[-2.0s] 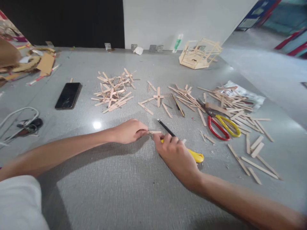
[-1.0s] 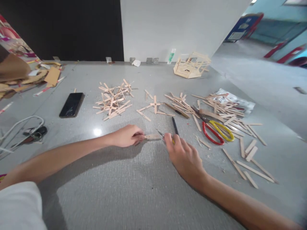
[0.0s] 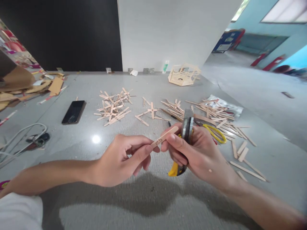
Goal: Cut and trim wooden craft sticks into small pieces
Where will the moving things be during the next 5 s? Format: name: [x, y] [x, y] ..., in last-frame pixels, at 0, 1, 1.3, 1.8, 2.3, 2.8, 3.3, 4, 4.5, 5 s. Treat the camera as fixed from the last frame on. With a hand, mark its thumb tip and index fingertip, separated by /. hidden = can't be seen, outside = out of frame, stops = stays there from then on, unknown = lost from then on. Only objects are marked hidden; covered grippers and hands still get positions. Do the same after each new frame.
wooden craft stick: [163, 137] [151, 151] [147, 150] [144, 149] [145, 149] [155, 154] stops
yellow utility knife: [183, 147] [164, 136] [156, 150] [154, 150] [153, 148] [159, 153] stops
left hand: [153, 146]/[153, 162] [147, 151]/[139, 155] [145, 152]/[137, 153] [144, 149]/[134, 145] [143, 147]/[138, 148] [141, 152]/[145, 154] [142, 151]/[144, 153] [143, 158]/[143, 160] [143, 160]/[141, 165] [143, 159]/[141, 164]
right hand: [166, 133]/[164, 147] [165, 139]/[167, 145] [160, 151]/[161, 153] [160, 150]/[161, 154] [163, 148]/[161, 151] [169, 154]/[166, 154] [167, 155]/[166, 155] [174, 157]/[166, 160] [173, 154]/[168, 161] [168, 154]/[163, 154]

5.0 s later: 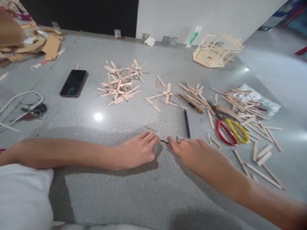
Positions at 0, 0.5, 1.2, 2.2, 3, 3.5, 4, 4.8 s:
yellow utility knife: [166, 142] [166, 143] [166, 142] [163, 142] [165, 142] [213, 147] [165, 142] [166, 138]
left hand: [148, 146]/[145, 150] [148, 146]/[146, 150] [149, 146]/[146, 150] [149, 146]/[147, 149] [148, 148]/[144, 152] [147, 144]/[146, 151] [146, 144]/[146, 149] [152, 136]/[153, 138]
right hand: [179, 145]/[172, 144] [182, 147]/[173, 143] [179, 146]/[173, 144] [183, 148]/[176, 154] [175, 145]/[176, 152] [179, 145]/[177, 155] [185, 147]/[177, 153] [170, 139]/[171, 148]

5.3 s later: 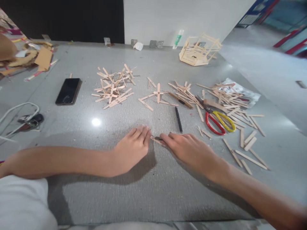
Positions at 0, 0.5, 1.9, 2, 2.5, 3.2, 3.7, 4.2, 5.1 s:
yellow utility knife: [160, 139] [156, 139] [183, 132] stops
gold metal tweezers: [181, 100] [181, 100] [210, 106] [214, 126] [195, 142] [187, 146] [184, 145] [185, 149] [183, 141]
left hand: [139, 140]/[147, 133] [142, 146]/[148, 136] [143, 148]/[148, 136] [143, 148]/[149, 136] [144, 148]/[151, 136] [146, 149]/[151, 137] [145, 148]/[151, 137] [144, 150]/[151, 136] [143, 150]/[150, 137]
right hand: [167, 142]/[164, 142] [170, 143]/[161, 140] [187, 114]/[192, 108] [189, 119]/[192, 121] [170, 131]/[170, 137] [158, 138]/[165, 146] [157, 138]/[163, 146] [158, 137]/[166, 148] [162, 141]/[167, 138]

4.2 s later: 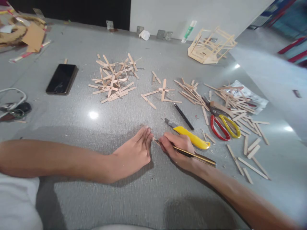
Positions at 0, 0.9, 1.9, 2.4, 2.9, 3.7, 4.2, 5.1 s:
gold metal tweezers: [189, 153] [187, 145] [197, 127] [183, 140] [183, 143] [182, 134] [182, 140] [184, 142]
right hand: [160, 138]/[168, 150] [165, 143]/[170, 140] [195, 122]/[187, 128] [171, 135]/[164, 138] [165, 135]/[163, 142] [184, 115]/[177, 140] [182, 122]/[176, 145] [188, 125]/[179, 147]

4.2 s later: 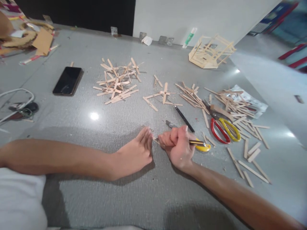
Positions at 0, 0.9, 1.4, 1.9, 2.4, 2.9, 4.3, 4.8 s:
wooden craft stick: [156, 141] [157, 141] [157, 141] [158, 142] [156, 141] [157, 142] [177, 124] [199, 144]
gold metal tweezers: [183, 141] [185, 142] [187, 143] [202, 146] [185, 142] [183, 144] [190, 127] [198, 135]
left hand: [145, 151]/[152, 138] [145, 150]/[152, 138] [143, 147]/[151, 136] [144, 149]/[152, 137] [144, 149]/[152, 137] [145, 149]/[153, 137] [173, 132]/[167, 139] [175, 146]/[180, 145]
right hand: [184, 124]/[178, 146] [189, 126]/[181, 148] [191, 125]/[182, 148] [209, 130]/[192, 151] [192, 126]/[182, 148] [187, 130]/[177, 150] [205, 118]/[198, 124] [209, 134]/[197, 135]

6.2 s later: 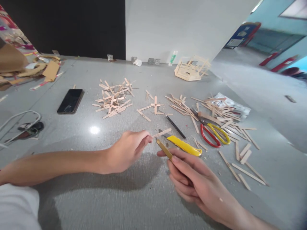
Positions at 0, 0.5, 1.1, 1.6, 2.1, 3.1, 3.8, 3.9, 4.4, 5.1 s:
wooden craft stick: [161, 134] [157, 142] [153, 137] [154, 137] [153, 136] [152, 135] [150, 130] [150, 131] [154, 133] [154, 139]
gold metal tweezers: [167, 153] [165, 151] [161, 146] [162, 147] [161, 147] [160, 148] [157, 150] [158, 151] [160, 151] [157, 148]
left hand: [148, 137]/[147, 148] [146, 146]/[144, 154] [147, 144]/[142, 152] [147, 144]/[143, 151] [147, 143]/[141, 151] [147, 141]/[140, 149] [142, 136]/[140, 146] [143, 136]/[141, 146] [145, 140]/[144, 147] [148, 146]/[143, 152]
right hand: [170, 154]/[164, 159] [163, 150]/[165, 160] [159, 145]/[163, 156] [159, 145]/[161, 155] [159, 144]/[162, 154] [159, 144]/[159, 154] [168, 162]/[156, 158] [167, 162]/[160, 162] [158, 151]/[153, 155] [157, 150]/[161, 162]

